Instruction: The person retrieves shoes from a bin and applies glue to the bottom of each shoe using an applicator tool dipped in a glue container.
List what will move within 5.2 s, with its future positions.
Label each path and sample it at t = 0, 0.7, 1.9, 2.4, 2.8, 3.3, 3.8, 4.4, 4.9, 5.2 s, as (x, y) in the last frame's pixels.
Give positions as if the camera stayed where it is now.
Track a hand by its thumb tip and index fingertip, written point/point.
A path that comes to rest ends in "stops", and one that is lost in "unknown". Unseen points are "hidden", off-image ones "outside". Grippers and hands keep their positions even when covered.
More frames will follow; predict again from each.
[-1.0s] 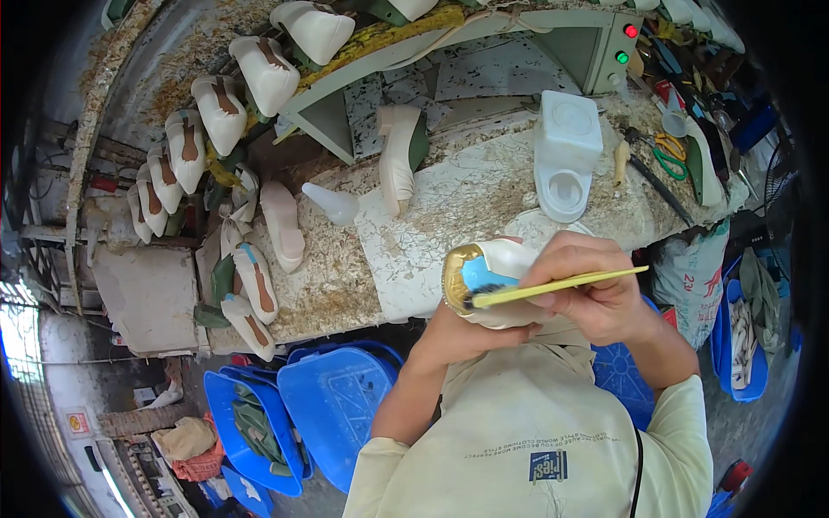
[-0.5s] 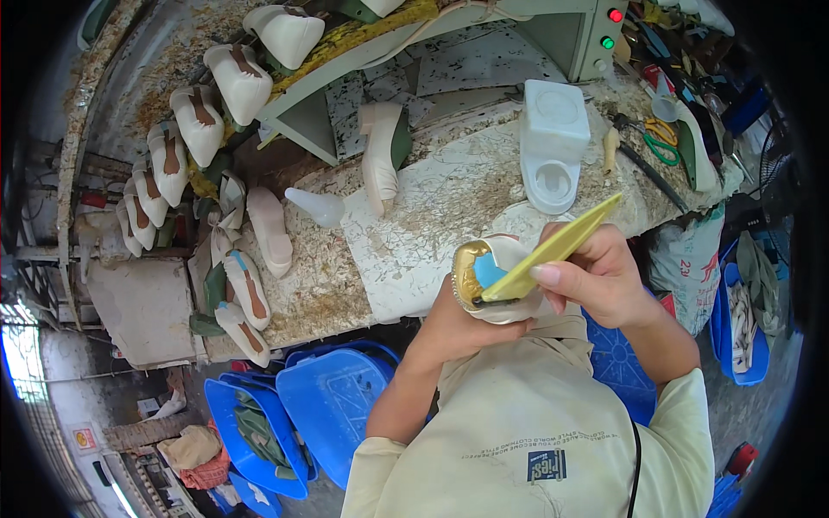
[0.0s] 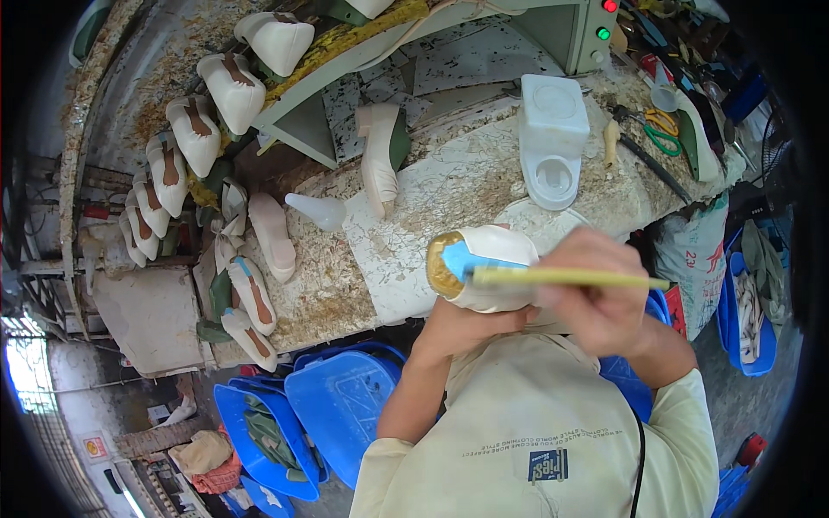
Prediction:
white shoe with gold toe cap and blue tape: (486, 262) (503, 243) (475, 252) (485, 259) (488, 269) (425, 226) (403, 220) (466, 254) (482, 259) (482, 252)
yellow glue brush: (565, 277) (539, 307) (528, 269) (546, 216) (533, 189) (509, 342) (561, 183) (576, 172) (544, 226) (527, 323)
left hand: (531, 322)/(512, 241) (542, 293)/(520, 229) (430, 224)/(476, 215) (439, 233)/(486, 226) (441, 240)/(487, 235) (370, 224)/(398, 187) (348, 250)/(367, 193) (503, 269)/(437, 225) (455, 249)/(474, 226) (445, 242)/(465, 212)
right hand: (534, 299)/(530, 288) (537, 321)/(531, 304) (522, 281)/(514, 271) (534, 237)/(528, 226) (523, 215)/(513, 204) (510, 334)/(502, 319) (550, 207)/(546, 200) (569, 180)/(566, 175) (537, 238)/(535, 236) (521, 316)/(515, 301)

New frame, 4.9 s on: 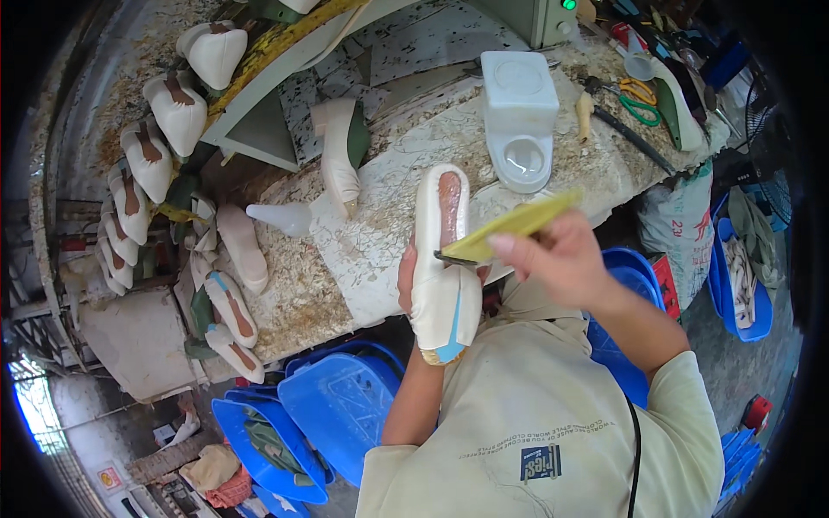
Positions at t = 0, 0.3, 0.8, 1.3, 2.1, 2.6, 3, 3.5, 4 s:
white shoe with gold toe cap and blue tape: (444, 264) (441, 259) (448, 274) (454, 286) (435, 256) (423, 260) (431, 286) (439, 317) (453, 285)
yellow glue brush: (508, 228) (493, 345) (518, 218) (554, 126) (509, 203) (473, 334) (468, 365) (480, 385) (521, 334)
left hand: (412, 258)/(434, 227) (396, 253)/(419, 214) (405, 265)/(434, 222) (465, 322)/(441, 256) (440, 246)/(413, 214) (465, 260)/(397, 214) (468, 303)/(435, 248) (468, 350)/(456, 271) (476, 297)/(444, 232)
right hand: (500, 244)/(497, 241) (486, 336)/(476, 322) (503, 241)/(496, 229) (549, 144)/(540, 134) (509, 205)/(512, 218) (453, 342)/(454, 335) (444, 366)/(444, 355) (472, 377)/(451, 370) (510, 346)/(510, 349)

